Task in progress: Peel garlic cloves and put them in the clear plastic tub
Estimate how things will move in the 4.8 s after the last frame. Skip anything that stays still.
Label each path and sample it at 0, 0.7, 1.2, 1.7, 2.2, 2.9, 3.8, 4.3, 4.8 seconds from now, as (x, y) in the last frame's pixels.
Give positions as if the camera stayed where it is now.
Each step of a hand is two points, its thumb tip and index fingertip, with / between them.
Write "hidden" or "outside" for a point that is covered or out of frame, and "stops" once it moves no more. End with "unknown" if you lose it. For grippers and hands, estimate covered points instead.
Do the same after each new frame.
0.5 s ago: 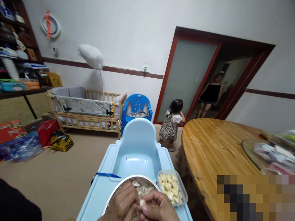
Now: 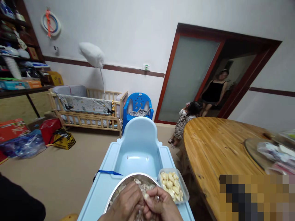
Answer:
garlic clove: (147, 197) (145, 197) (143, 198) (149, 190) (146, 195) (149, 193) (145, 200) (145, 200) (150, 187)
left hand: (141, 201)/(139, 209) (136, 195)/(141, 202) (135, 195)/(140, 200) (139, 194)/(142, 200) (139, 195)/(145, 200) (140, 194)/(141, 201) (139, 196)/(137, 203) (143, 198)/(138, 204) (144, 203)/(139, 205)
right hand: (146, 196)/(149, 196) (144, 197)/(146, 197) (143, 197)/(146, 199) (150, 190)/(149, 188) (147, 196)/(149, 198) (150, 192)/(148, 187) unknown

